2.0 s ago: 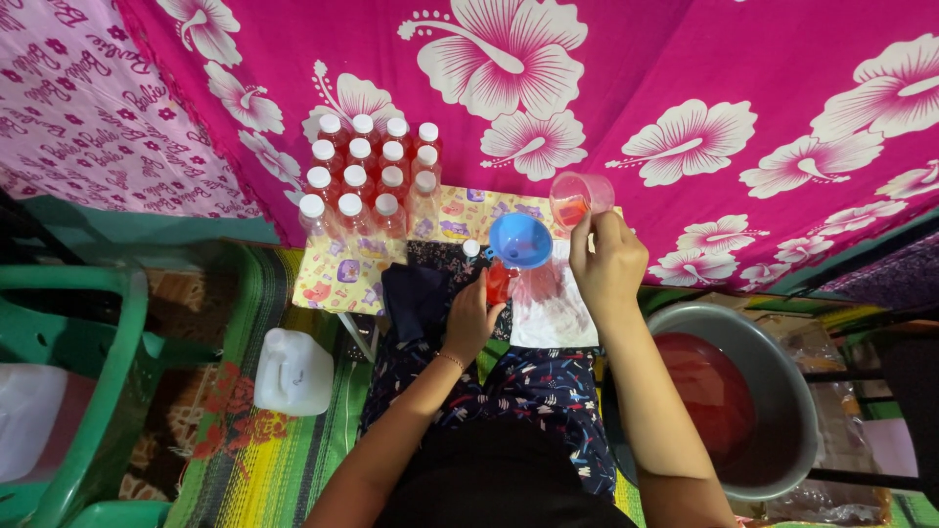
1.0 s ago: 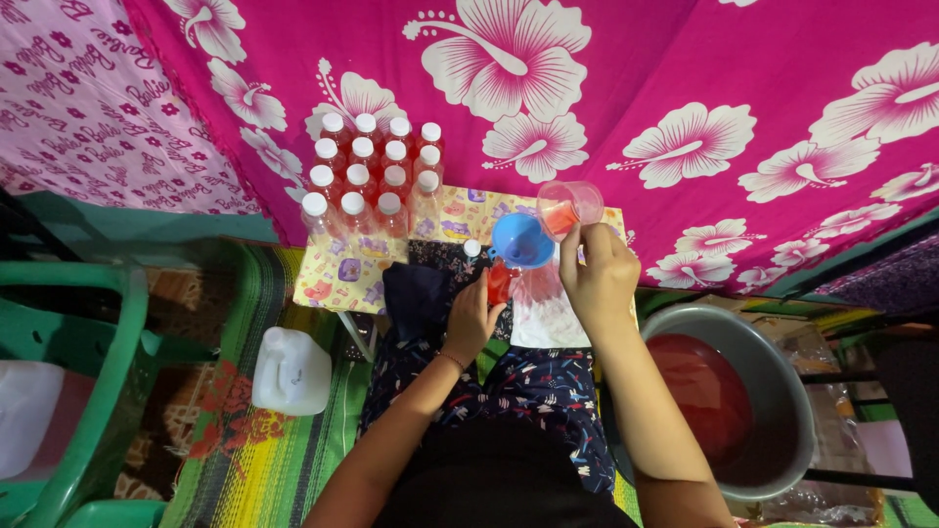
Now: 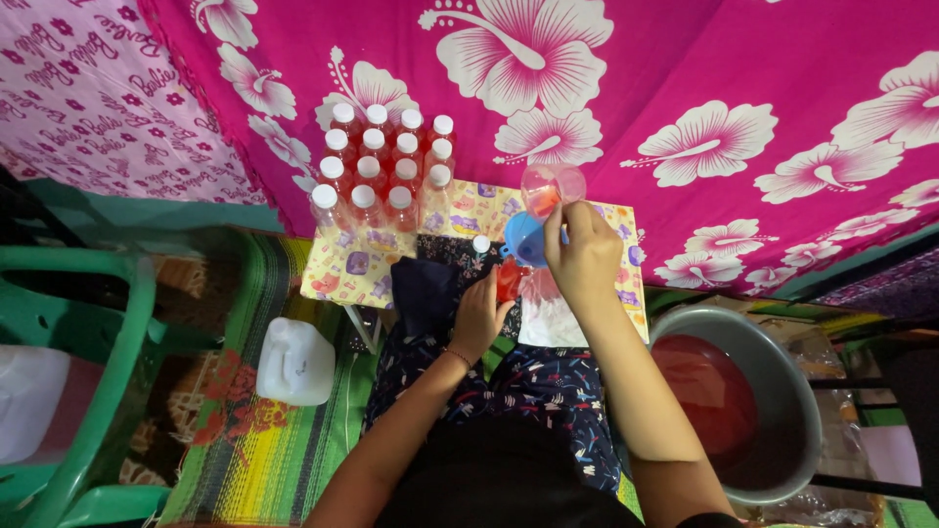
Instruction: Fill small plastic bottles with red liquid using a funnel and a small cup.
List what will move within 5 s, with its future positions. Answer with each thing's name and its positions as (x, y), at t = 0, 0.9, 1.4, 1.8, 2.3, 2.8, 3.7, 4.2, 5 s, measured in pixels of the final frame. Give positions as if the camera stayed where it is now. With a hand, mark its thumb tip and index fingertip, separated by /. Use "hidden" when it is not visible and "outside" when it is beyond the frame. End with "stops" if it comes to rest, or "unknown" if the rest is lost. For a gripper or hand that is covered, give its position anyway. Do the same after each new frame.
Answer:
small clear plastic measuring cup: (553, 189) (573, 188) (586, 200) (591, 211) (583, 213) (564, 207) (550, 189) (565, 190) (579, 205)
right hand: (561, 206)/(561, 226) (578, 204)/(578, 220) (593, 216)/(592, 234) (599, 230)/(597, 248) (591, 234)/(589, 252) (573, 227)/(572, 246) (556, 208)/(558, 223) (573, 208)/(572, 222) (583, 224)/(582, 242)

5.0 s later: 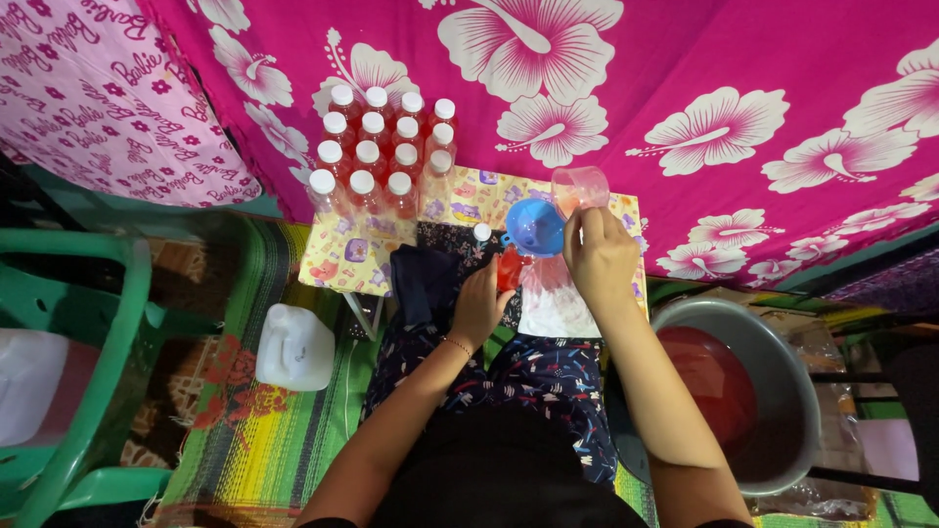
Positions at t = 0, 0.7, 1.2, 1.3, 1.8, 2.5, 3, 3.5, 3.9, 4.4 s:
small clear plastic measuring cup: (580, 191) (581, 200) (570, 211) (563, 211) (550, 183) (575, 200) (557, 226) (542, 200) (567, 176) (560, 198)
right hand: (583, 210)/(581, 228) (583, 223)/(584, 245) (578, 236)/(576, 256) (572, 236)/(571, 256) (558, 210)/(558, 225) (584, 225)/(585, 242) (565, 255)/(567, 270) (553, 233)/(555, 249) (583, 214)/(582, 223) (575, 229)/(581, 242)

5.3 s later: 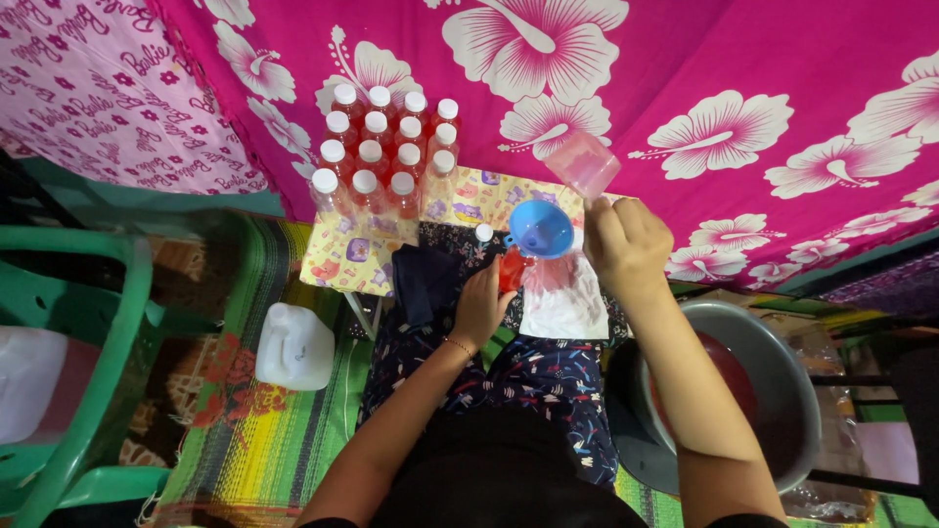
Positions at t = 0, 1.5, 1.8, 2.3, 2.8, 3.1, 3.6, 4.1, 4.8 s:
small clear plastic measuring cup: (582, 163) (551, 201) (562, 202) (634, 198) (628, 287) (587, 274) (567, 256) stops
left hand: (518, 292)/(500, 257) (519, 293)/(500, 256) (519, 290)/(499, 255) (520, 292)/(500, 256) (518, 291)/(499, 255) (517, 290)/(497, 255) (521, 295)/(490, 253) (506, 237)/(499, 222) (501, 237)/(498, 245)
right hand: (594, 206)/(598, 209) (572, 229)/(573, 232) (590, 219)/(579, 230) (646, 227)/(654, 246) (643, 308)/(645, 323) (607, 287)/(606, 303) (585, 266)/(583, 280) stops

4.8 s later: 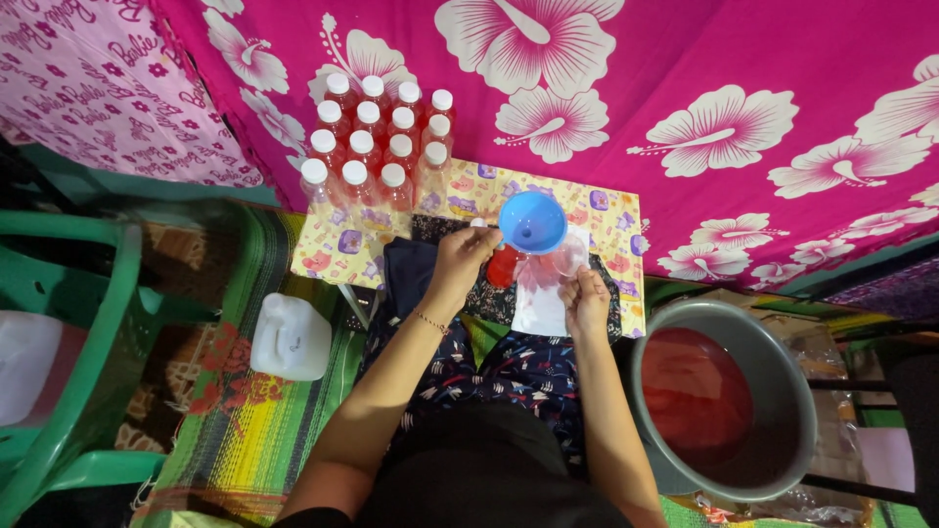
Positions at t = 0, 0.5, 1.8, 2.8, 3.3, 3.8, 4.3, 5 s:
small clear plastic measuring cup: (566, 257) (566, 256) (686, 342) (667, 347) (663, 345) (659, 346) (655, 347) (665, 336)
left hand: (500, 232)/(498, 240) (506, 232)/(501, 242) (519, 285)/(497, 252) (511, 283)/(491, 255) (512, 283)/(490, 263) (510, 281)/(491, 256) stops
right hand: (583, 264)/(579, 276) (583, 263)/(580, 274) (703, 353)/(700, 359) (676, 349)/(680, 356) (673, 349)/(676, 356) (669, 350)/(672, 355) (671, 350)/(671, 354) (686, 348)/(679, 359)

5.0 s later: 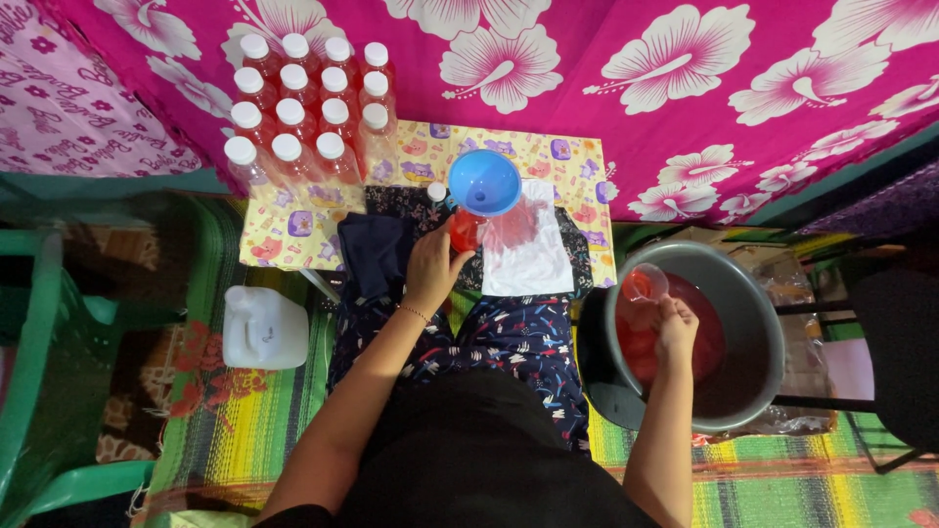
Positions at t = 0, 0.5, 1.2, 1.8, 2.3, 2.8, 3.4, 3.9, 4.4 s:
small clear plastic measuring cup: (643, 286) (682, 283) (649, 303) (644, 306) (638, 294) (646, 301) (648, 298) (646, 305) (641, 237)
right hand: (664, 295)/(658, 307) (703, 299)/(694, 309) (670, 315)/(662, 324) (666, 318)/(656, 327) (662, 310)/(651, 317) (666, 314)/(657, 322) (670, 316)/(659, 322) (671, 321)/(667, 338) (666, 252)/(654, 264)

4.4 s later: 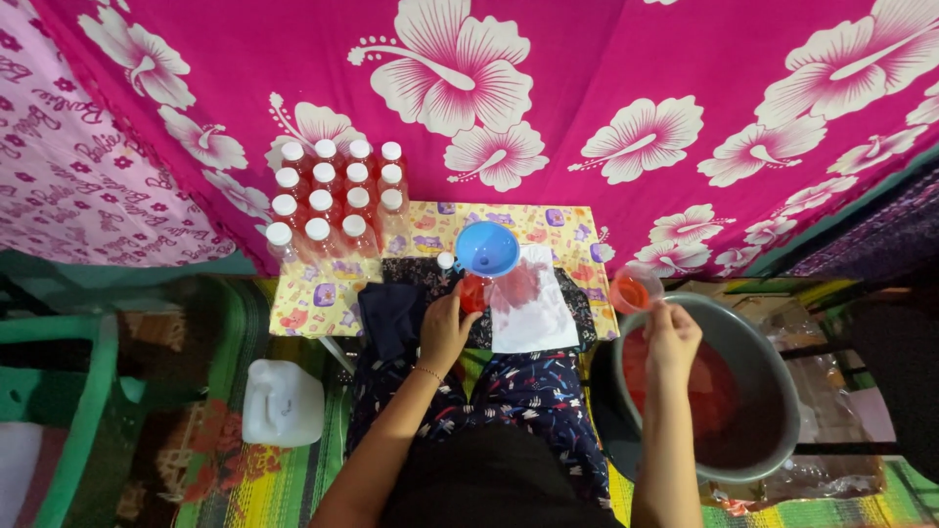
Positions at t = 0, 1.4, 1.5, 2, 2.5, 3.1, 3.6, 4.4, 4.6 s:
small clear plastic measuring cup: (634, 290) (516, 227) (517, 227) (518, 227) (517, 228) (516, 228) stops
right hand: (659, 303)/(650, 315) (541, 236)/(540, 255) (543, 235)/(541, 255) (542, 237)/(539, 256) (540, 238)/(539, 257) (538, 238)/(538, 259) stops

